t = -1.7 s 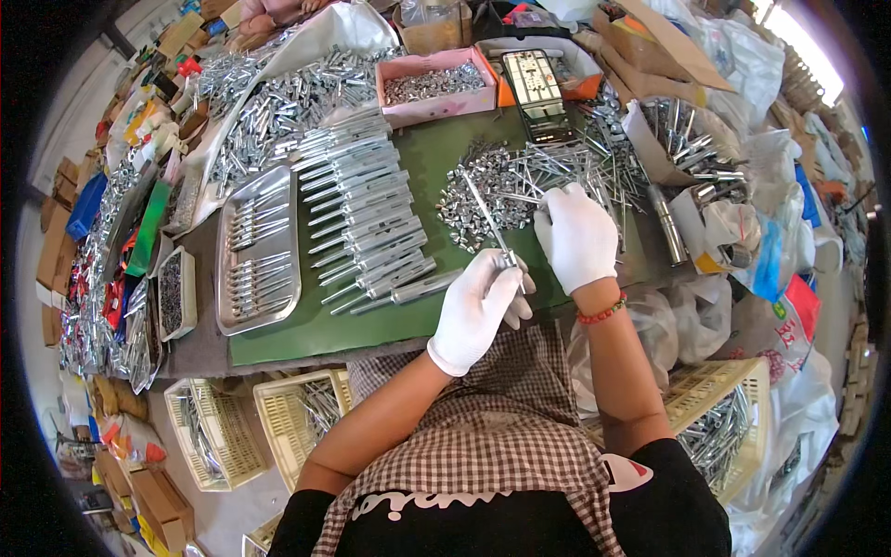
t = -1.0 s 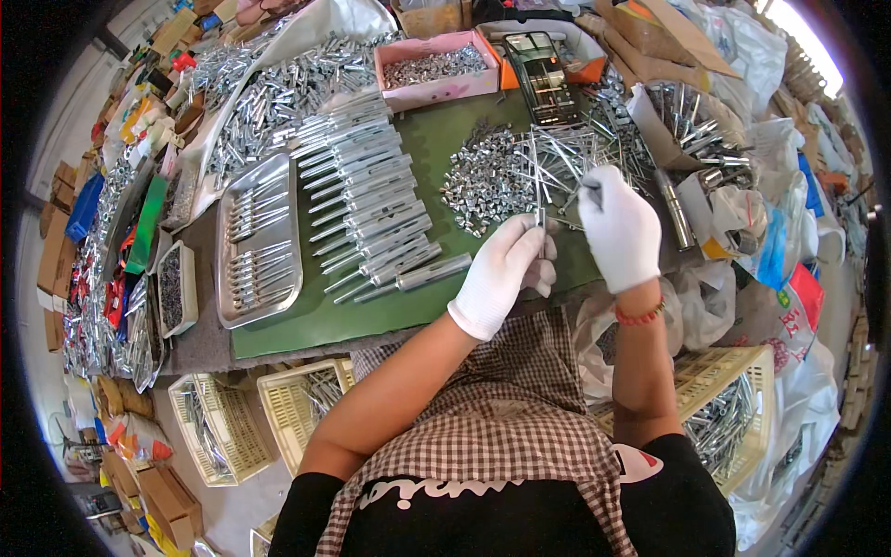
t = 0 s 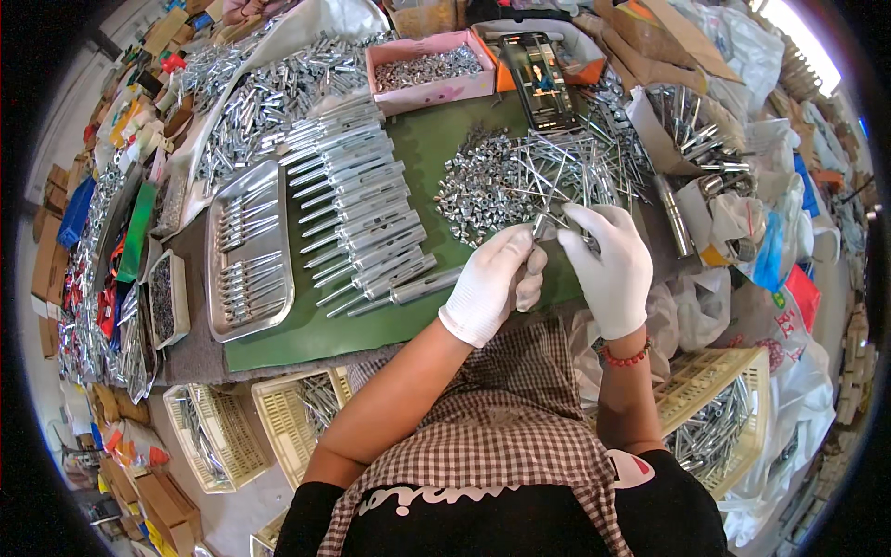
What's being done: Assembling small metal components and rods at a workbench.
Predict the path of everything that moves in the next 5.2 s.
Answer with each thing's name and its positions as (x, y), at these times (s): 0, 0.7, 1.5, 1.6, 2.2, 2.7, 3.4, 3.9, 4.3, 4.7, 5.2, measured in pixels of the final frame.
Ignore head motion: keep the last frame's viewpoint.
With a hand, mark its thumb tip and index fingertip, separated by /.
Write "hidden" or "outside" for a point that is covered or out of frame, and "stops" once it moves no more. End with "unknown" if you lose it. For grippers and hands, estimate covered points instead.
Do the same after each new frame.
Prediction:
metal tube housing with narrow stem: (420, 287) (420, 287) (420, 287) (420, 287) (420, 287) (420, 287) (371, 288) (385, 291) (397, 294) (409, 297) (450, 317)
thin steel rod with cylindrical head: (542, 219) (552, 222) (543, 258) (573, 256) (821, 291) hidden hidden hidden hidden hidden hidden
thin steel rod with cylindrical head: hidden hidden hidden hidden hidden hidden hidden hidden (236, 246) (208, 209) (609, 230)
left hand: (526, 229)/(546, 245) (538, 241)/(548, 241) (551, 271)/(547, 256) (552, 273)/(548, 254) (519, 258)/(525, 257) (549, 312)/(554, 296) (439, 294)/(431, 282) (459, 303)/(458, 283) (451, 300)/(451, 282) (447, 301)/(438, 287) (460, 327)/(441, 308)
right hand: (576, 229)/(577, 212) (580, 203)/(576, 195) (561, 252)/(560, 242) (594, 246)/(594, 236) (825, 300)/(829, 299) (793, 237)/(800, 215) (273, 249)/(272, 237) (251, 232)/(256, 229) (250, 240)/(252, 239) (224, 221)/(220, 196) (612, 241)/(614, 183)

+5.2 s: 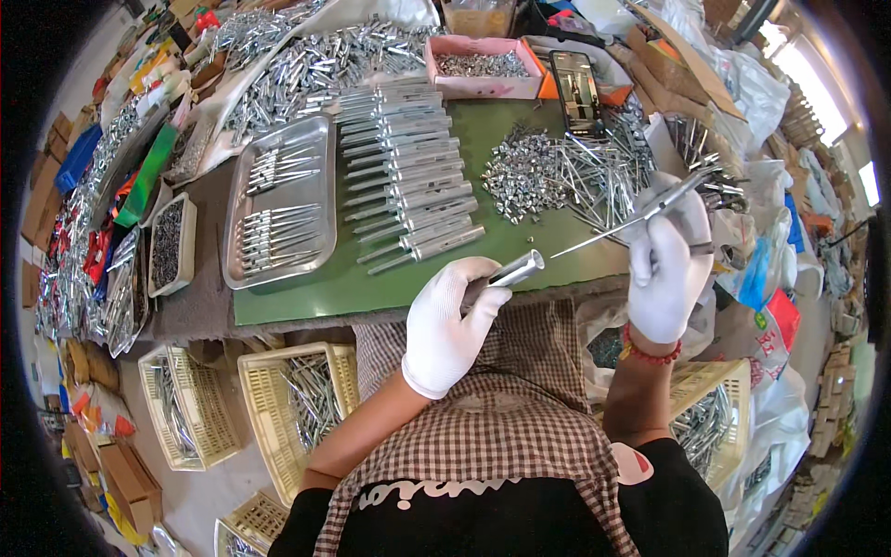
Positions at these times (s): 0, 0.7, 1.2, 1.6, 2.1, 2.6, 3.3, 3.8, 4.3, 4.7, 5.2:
metal tube housing with narrow stem: (507, 274) (509, 302) (528, 311) (464, 284) (491, 297) (500, 293) (512, 276) stops
thin steel rod with cylindrical head: (647, 212) (554, 286) (559, 297) hidden hidden hidden hidden hidden hidden hidden hidden
short dark metal hand tool: (700, 249) (600, 287) (588, 309) (585, 277) (556, 283) (561, 276) (554, 223) (537, 275) (549, 244) (541, 273) (538, 275)
left hand: (503, 292)/(489, 271) (513, 317)/(499, 295) (519, 336)/(508, 271) (468, 302)/(467, 262) (486, 315)/(495, 279) (489, 300)/(506, 282) (498, 290)/(508, 274) stops
right hand: (650, 220)/(653, 177) (542, 308)/(541, 265) (539, 319)/(542, 289) (568, 278)/(540, 259) (539, 285)/(523, 290) (540, 279)/(536, 277) (541, 232)/(545, 210) (527, 275)/(531, 265) (543, 245)/(542, 234) (530, 275)/(530, 266) (528, 277)/(532, 270)

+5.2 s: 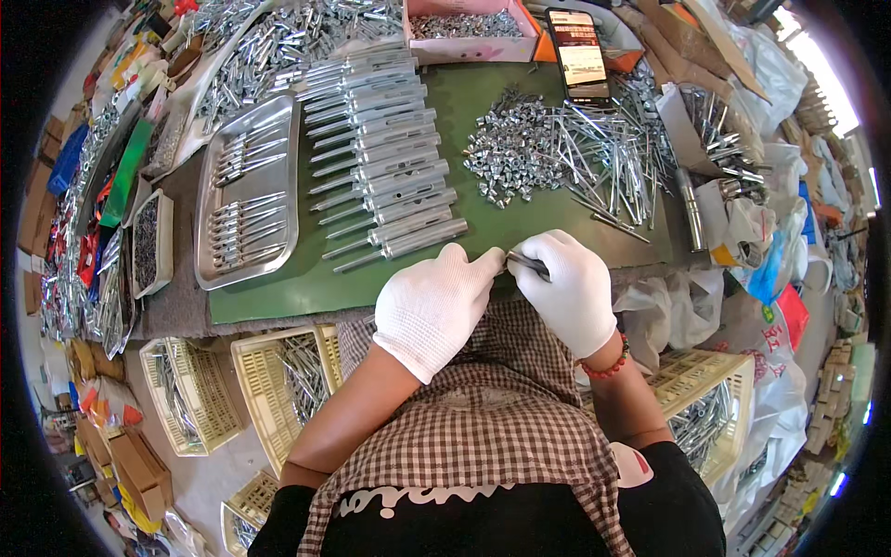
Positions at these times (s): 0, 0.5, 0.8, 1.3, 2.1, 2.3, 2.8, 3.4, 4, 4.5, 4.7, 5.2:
metal tube housing with narrow stem: (497, 269) (498, 267) (498, 263) (493, 263) (484, 262) (479, 266) (456, 292) (402, 338) (404, 332) (350, 340) (285, 386) hidden
short dark metal hand tool: (528, 263) (525, 263) (527, 253) (541, 246) (579, 229) (561, 242) (512, 277) (460, 312) (489, 297) (497, 288) (499, 291) (501, 295)
left hand: (481, 280)/(489, 259) (478, 286)/(493, 256) (469, 286)/(491, 252) (483, 284)/(489, 267) (495, 273)/(478, 262) (488, 281)/(472, 264) (476, 311)/(464, 282) (416, 341)/(412, 321) (421, 336)/(421, 318) (354, 347)/(357, 337) (295, 391)/(294, 379) (384, 287)/(383, 258)
right hand: (516, 266)/(521, 258) (515, 267)/(530, 264) (512, 253)/(523, 252) (568, 198)/(524, 247) (583, 191)/(547, 214) (507, 237)/(504, 243) (481, 282)/(487, 277) (434, 324)/(441, 311) (455, 302)/(457, 297) (463, 294)/(464, 293) (466, 297)/(468, 294) (476, 303)/(468, 296)

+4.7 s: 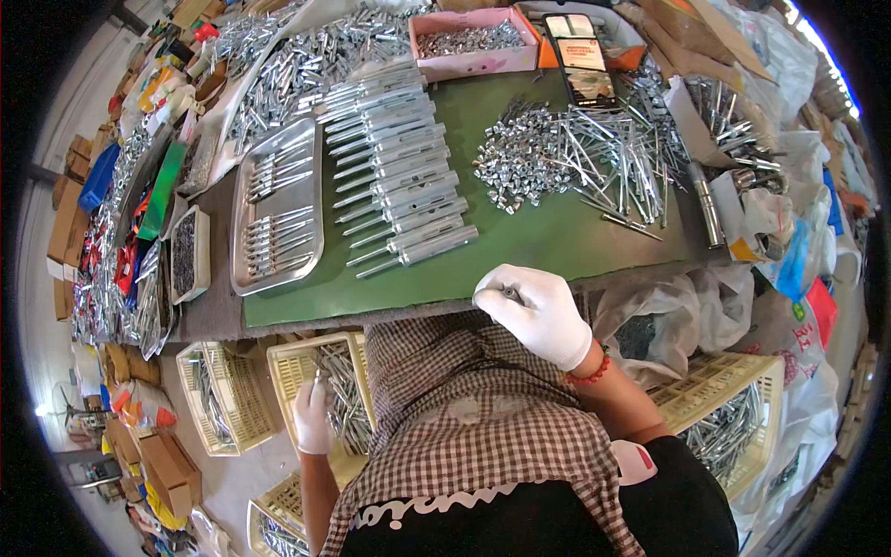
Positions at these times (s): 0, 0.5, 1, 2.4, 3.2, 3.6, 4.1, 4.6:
metal tube housing with narrow stem: (433, 245) (433, 245) (437, 241) (484, 272) (427, 260) (439, 245) stops
thin steel rod with cylindrical head: hidden hidden hidden (518, 261) (567, 238) (570, 217) (604, 201) (593, 195)
short dark metal hand tool: (511, 294) (513, 297) (538, 270) (554, 259) (621, 238) (643, 248) (645, 224) (646, 202)
left hand: (325, 393)/(326, 383) (404, 293)/(402, 266) (434, 258)/(431, 234) (479, 279)/(500, 256) (475, 259)/(491, 236) (577, 225)/(587, 223) (608, 226)/(613, 223) (598, 223)/(609, 214)
right hand: (478, 300)/(482, 297) (490, 306)/(482, 300) (523, 278)/(504, 256) (530, 267)/(528, 255) (601, 239)/(595, 233) (618, 240)/(617, 232) (618, 211)/(622, 202) (633, 195)/(641, 189)

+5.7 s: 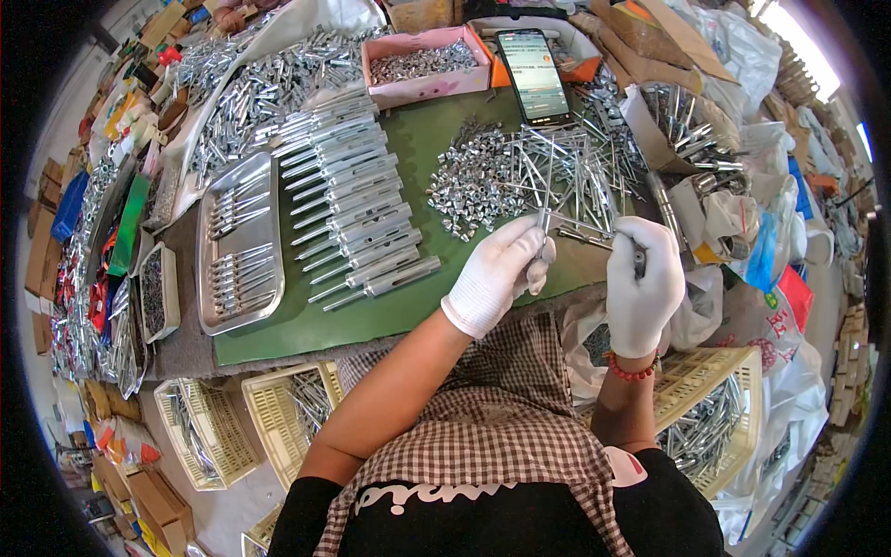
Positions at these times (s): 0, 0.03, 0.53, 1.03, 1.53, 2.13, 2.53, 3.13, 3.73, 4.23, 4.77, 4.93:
metal tube housing with narrow stem: (398, 277) (398, 277) (398, 277) (398, 277) (398, 277) (398, 277) (398, 277) (412, 275) (343, 373) (338, 367) (392, 327) (430, 324)
thin steel rod with cylindrical head: (544, 213) (544, 213) (542, 213) (559, 220) (562, 240) (789, 287) hidden hidden hidden hidden hidden hidden
thin steel rod with cylindrical head: hidden hidden hidden hidden hidden hidden hidden hidden hidden (231, 223) (431, 228) (542, 240)
short dark metal hand tool: (639, 260) (637, 260) (636, 263) (619, 235) (624, 224) hidden hidden (568, 230) hidden hidden hidden (633, 250)
left hand: (538, 227)/(556, 232) (539, 228)/(555, 234) (538, 228)/(557, 225) (556, 246)/(560, 240) (563, 265)/(556, 254) (528, 255)/(537, 248) (539, 304)/(548, 293) (413, 286)/(400, 276) (354, 379)/(335, 369) (344, 375)/(331, 363) (400, 344)/(398, 319) (436, 338)/(433, 309)
right hand: (621, 236)/(623, 221) (620, 236)/(622, 222) (619, 237)/(621, 224) (597, 217)/(599, 209) (594, 215)/(594, 205) (791, 295)/(794, 293) (782, 217)/(787, 209) (543, 228)/(528, 210) (247, 210)/(251, 207) (236, 222)/(241, 215) (426, 218)/(424, 166) (548, 238)/(541, 188)

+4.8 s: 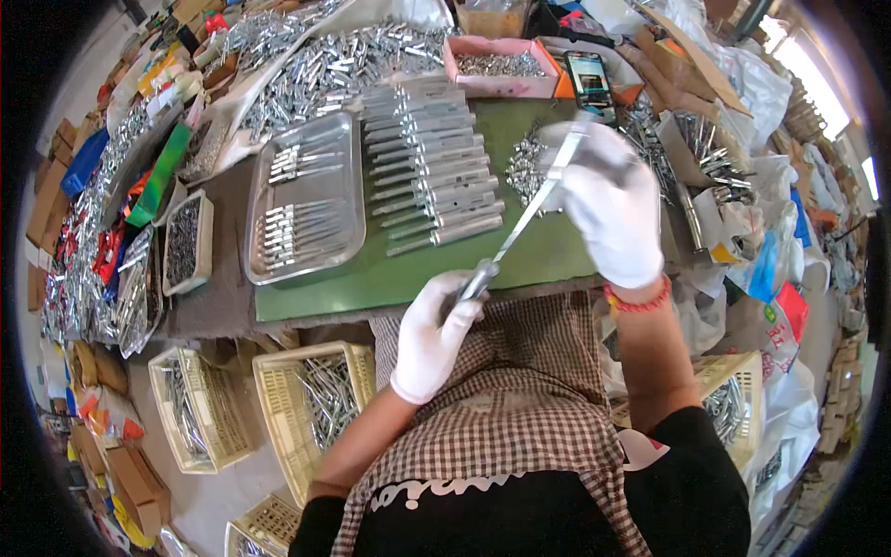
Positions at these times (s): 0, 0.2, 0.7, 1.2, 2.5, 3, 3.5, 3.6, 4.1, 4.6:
metal tube housing with narrow stem: (475, 283) (512, 282) (537, 292) (547, 294) (559, 287) (548, 268) (537, 269) (544, 268) (546, 274) (547, 266)
thin steel rod with cylindrical head: (548, 184) (624, 208) (587, 256) (596, 261) (585, 283) hidden hidden hidden hidden (565, 264)
short dark metal hand tool: hidden (690, 218) (635, 275) (639, 277) (614, 294) (600, 258) (585, 266) (589, 259) (596, 261) (599, 252)
left hand: (476, 303)/(471, 281) (513, 298)/(505, 275) (538, 312)/(531, 288) (548, 312)/(541, 286) (570, 325)/(555, 260) (535, 289)/(533, 260) (535, 289)/(535, 256) (540, 288)/(540, 258) (529, 284)/(552, 259) (531, 275)/(546, 260)
right hand: (553, 172)/(544, 136) (631, 205)/(625, 170) (586, 265)/(589, 232) (588, 272)/(591, 251) (567, 305)/(573, 274) (594, 253)/(563, 254) (566, 264)/(556, 279) (574, 256)/(559, 271) (573, 266)/(568, 273) (579, 250)/(579, 255)

